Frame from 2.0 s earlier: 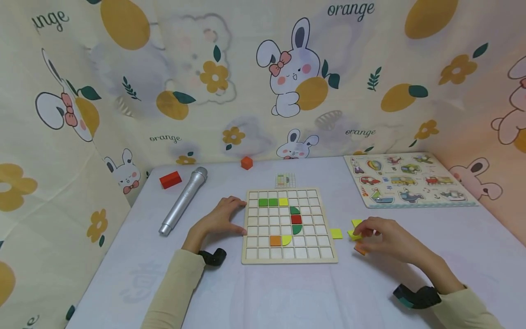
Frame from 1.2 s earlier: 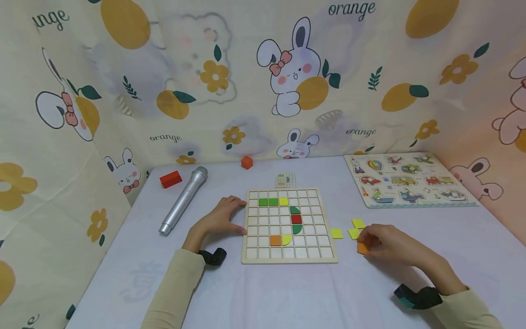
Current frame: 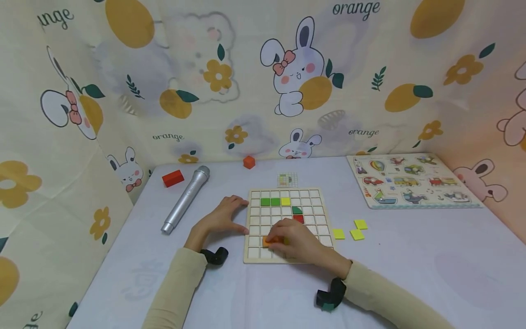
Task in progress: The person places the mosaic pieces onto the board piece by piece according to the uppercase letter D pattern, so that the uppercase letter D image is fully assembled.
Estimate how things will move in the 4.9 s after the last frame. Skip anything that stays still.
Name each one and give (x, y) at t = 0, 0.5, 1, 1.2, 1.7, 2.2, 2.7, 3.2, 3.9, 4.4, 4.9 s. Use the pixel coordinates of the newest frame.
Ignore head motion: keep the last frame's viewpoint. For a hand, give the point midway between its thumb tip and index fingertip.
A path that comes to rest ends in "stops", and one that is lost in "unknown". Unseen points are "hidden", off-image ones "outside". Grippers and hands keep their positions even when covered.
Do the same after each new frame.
yellow square tile: (339, 234) (339, 234) (339, 234) (339, 234) (339, 234) (338, 233) (342, 226) (308, 220) (265, 229) stops
right hand: (272, 244) (270, 246) (272, 237) (283, 227) (330, 216) (341, 234) (346, 228) (311, 220) (270, 230) (271, 232) (285, 225)

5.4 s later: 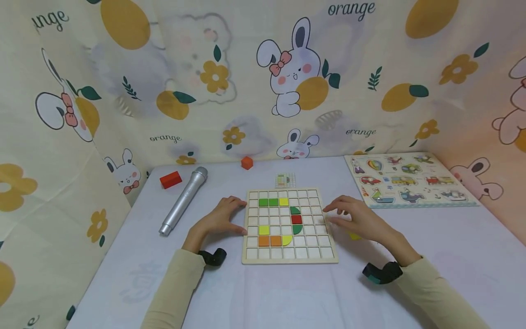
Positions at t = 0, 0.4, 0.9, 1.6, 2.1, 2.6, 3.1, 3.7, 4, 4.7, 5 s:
yellow square tile: (358, 223) (358, 223) (358, 224) (318, 206) (269, 215) (263, 220) stops
yellow square tile: (355, 236) (355, 236) (355, 236) (355, 236) (355, 236) (355, 236) (355, 236) (355, 236) (355, 236) (351, 232) (326, 219)
right hand: (332, 217) (359, 216) (364, 224) (323, 208) (274, 216) (270, 222) (269, 222) (309, 212) (336, 218) (355, 232) (330, 219)

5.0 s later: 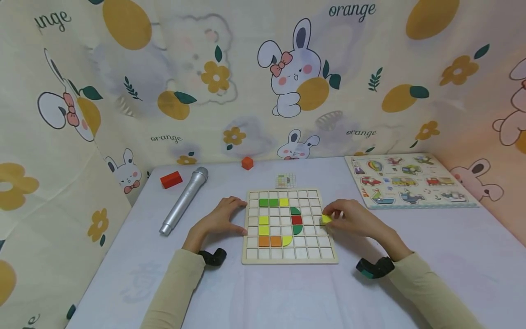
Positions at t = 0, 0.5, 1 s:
yellow square tile: (326, 219) (273, 206) (262, 211)
right hand: (330, 220) (277, 209) (268, 212)

